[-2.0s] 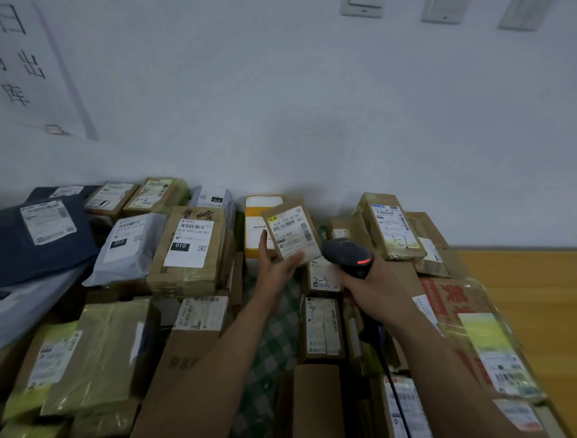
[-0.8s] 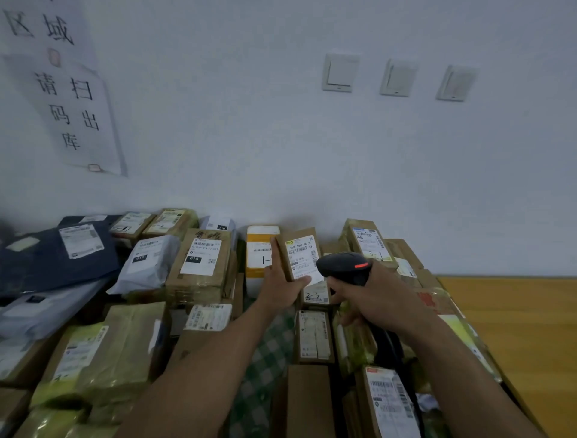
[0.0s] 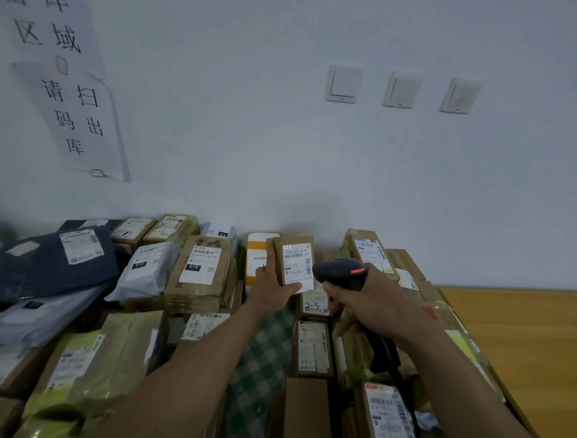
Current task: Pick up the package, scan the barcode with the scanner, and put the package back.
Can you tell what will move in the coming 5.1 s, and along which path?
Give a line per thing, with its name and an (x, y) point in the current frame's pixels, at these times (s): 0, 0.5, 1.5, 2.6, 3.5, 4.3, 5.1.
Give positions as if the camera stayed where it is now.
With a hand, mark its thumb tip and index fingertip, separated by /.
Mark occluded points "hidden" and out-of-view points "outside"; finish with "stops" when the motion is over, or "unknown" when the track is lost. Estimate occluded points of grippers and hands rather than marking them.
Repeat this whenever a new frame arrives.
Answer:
black handheld barcode scanner: (343, 275) (353, 261) (350, 278) (345, 277) (325, 267) (329, 276) (376, 279)
small brown box with yellow-cornered label: (295, 263) (305, 236) (316, 257) (310, 253) hidden hidden hidden
white foam box with orange tape, marked 1-9: (259, 256) (259, 256) (259, 256) (281, 261) (275, 248) (268, 241) (322, 258)
left hand: (301, 285)/(271, 241) (306, 258)/(289, 235) (318, 273)/(295, 261) (294, 284)/(263, 259) (285, 280)/(263, 252) (279, 276)/(245, 248) (330, 267)/(308, 254)
right hand: (323, 284)/(331, 268) (338, 264)/(346, 258) (337, 282)/(344, 275) (329, 279)/(336, 277) (309, 274)/(310, 263) (309, 283)/(310, 273) (359, 282)/(365, 271)

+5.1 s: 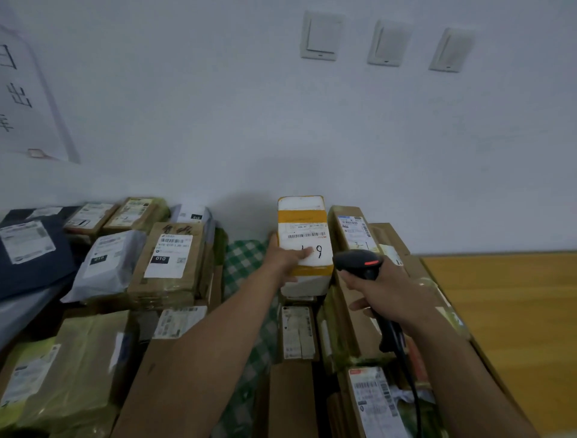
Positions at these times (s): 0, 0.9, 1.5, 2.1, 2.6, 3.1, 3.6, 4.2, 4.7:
black handheld barcode scanner: (361, 266) (363, 373) outside outside outside outside outside outside (349, 383)
small brown box marked 4-3-2: hidden outside outside outside outside outside outside (243, 429) (296, 328)
left hand: (312, 250)/(288, 236) (284, 384)/(264, 355) outside outside outside outside/(101, 433) (215, 432)/(172, 385) (256, 409)/(205, 361) (297, 326)/(294, 314)
right hand: (343, 270)/(349, 256) (337, 385)/(337, 380) outside outside outside outside outside outside (329, 391)/(331, 394)

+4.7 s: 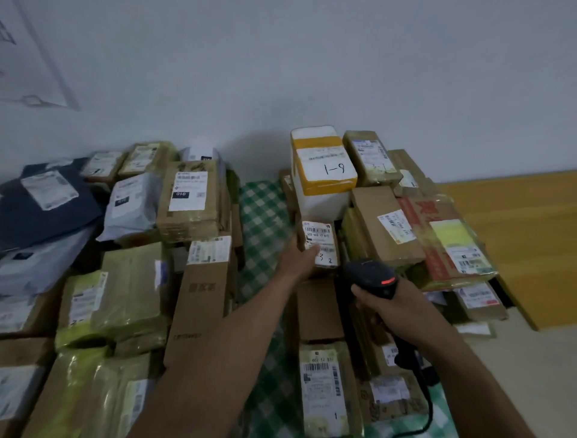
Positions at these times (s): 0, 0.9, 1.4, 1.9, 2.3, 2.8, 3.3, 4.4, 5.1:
black handheld barcode scanner: (372, 279) (334, 325) (322, 342) (336, 322) (347, 323) (355, 346) (354, 351) (386, 355) (360, 386)
small brown box marked 4-3-2: (318, 244) (328, 250) stops
long brown printed carton: (201, 298) (201, 298) (204, 306) (280, 303) (303, 310) (268, 315) (268, 302) (321, 348) (334, 355)
left hand: (318, 245)/(314, 237) (226, 313)/(203, 296) (227, 341)/(183, 321) (303, 395)/(256, 346) (311, 349)/(277, 309) (273, 309)/(275, 275) (266, 301)/(275, 270) (314, 330)/(306, 310) (282, 365)/(282, 352)
right hand: (354, 286)/(356, 290) (315, 338)/(317, 331) (301, 360)/(303, 357) (306, 338)/(316, 307) (324, 358)/(340, 311) (333, 367)/(345, 348) (332, 373)/(339, 350) (365, 374)/(374, 366) (339, 404)/(345, 389)

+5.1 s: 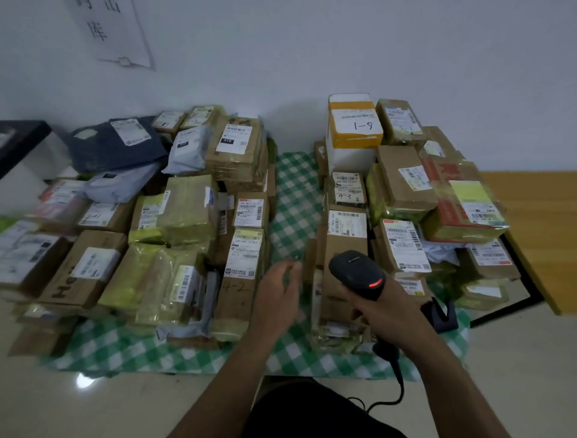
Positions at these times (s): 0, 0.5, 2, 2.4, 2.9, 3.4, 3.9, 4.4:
black handheld barcode scanner: (359, 275) (316, 270) (313, 195) (313, 197) (315, 198) (388, 195) (412, 210) (352, 243)
long yellow-taped box marked 4-2: (240, 282) (245, 272) (253, 195) (254, 194) (253, 194) (326, 182) (358, 186) (352, 190)
left hand: (298, 263)/(299, 261) (260, 293)/(236, 275) (275, 230)/(238, 177) (274, 224)/(231, 177) (273, 225)/(230, 178) (331, 184)/(312, 173) (364, 184)/(353, 180) (276, 267)/(264, 256)
right hand: (340, 287)/(346, 277) (299, 284)/(304, 276) (295, 204)/(295, 194) (293, 207)/(295, 209) (295, 208)/(295, 199) (366, 201)/(371, 191) (390, 213)/(395, 208) (333, 250)/(337, 241)

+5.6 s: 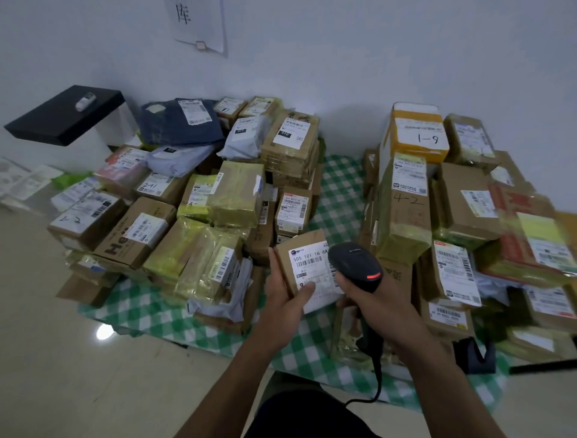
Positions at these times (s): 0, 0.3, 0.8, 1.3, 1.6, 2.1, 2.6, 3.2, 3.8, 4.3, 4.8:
black handheld barcode scanner: (357, 267) (358, 256) (356, 254) (358, 253) (369, 255) (447, 283) (449, 290) (343, 247) (325, 237) (317, 200) (329, 153)
brown box with oversized white label: (308, 270) (311, 254) (307, 224) (303, 225) (308, 231) (395, 284) (398, 281) (403, 280) stops
small brown box with white label: (291, 257) (291, 257) (291, 257) (291, 257) (291, 257) (291, 257) (291, 257) (295, 265) (291, 263) (266, 199) (286, 124)
left hand: (311, 284)/(274, 249) (314, 272)/(274, 229) (318, 238)/(273, 198) (311, 242)/(270, 199) (316, 249)/(274, 208) (396, 294)/(377, 252) (399, 267)/(381, 264) (301, 275)/(285, 262) (305, 284)/(291, 268) (286, 224)/(269, 191) (299, 154)/(276, 110)
right hand: (336, 275)/(339, 269) (337, 264)/(339, 255) (335, 262)/(336, 250) (337, 260)/(341, 247) (348, 262)/(351, 249) (419, 287)/(426, 280) (419, 292)/(425, 289) (321, 252)/(326, 248) (306, 241)/(311, 238) (297, 204)/(308, 191) (309, 159)/(314, 152)

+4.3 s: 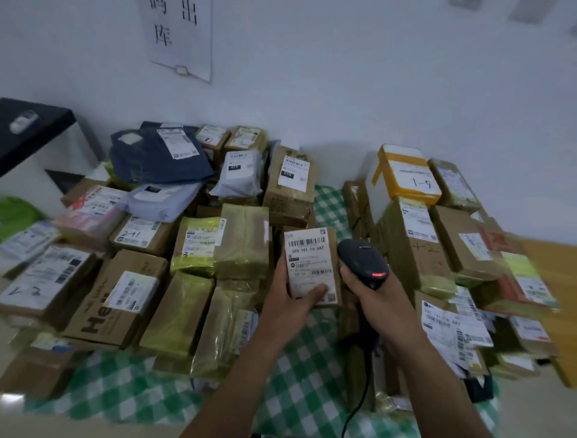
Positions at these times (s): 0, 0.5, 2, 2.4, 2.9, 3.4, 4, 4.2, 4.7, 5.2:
black handheld barcode scanner: (364, 264) (380, 218) (398, 235) (399, 154) (393, 168) (390, 178) (393, 174) (386, 171) (364, 175) (340, 183)
small brown box with white label: (311, 266) (326, 180) (347, 237) (347, 181) (342, 204) (341, 198) (343, 180) stops
left hand: (325, 287)/(297, 247) (328, 208)/(305, 162) (348, 254)/(331, 221) (349, 197)/(327, 176) (344, 219)/(334, 211) (336, 215)/(330, 209) (353, 208)/(350, 202) (347, 190)/(345, 184) (303, 189)/(269, 155) (283, 181)/(273, 175)
right hand: (342, 268)/(350, 253) (358, 223)/(361, 215) (377, 236)/(377, 235) (381, 154)/(380, 162) (380, 169)/(380, 169) (376, 179)/(377, 178) (378, 176)/(377, 178) (370, 171)/(370, 175) (346, 176)/(347, 176) (324, 184)/(324, 184)

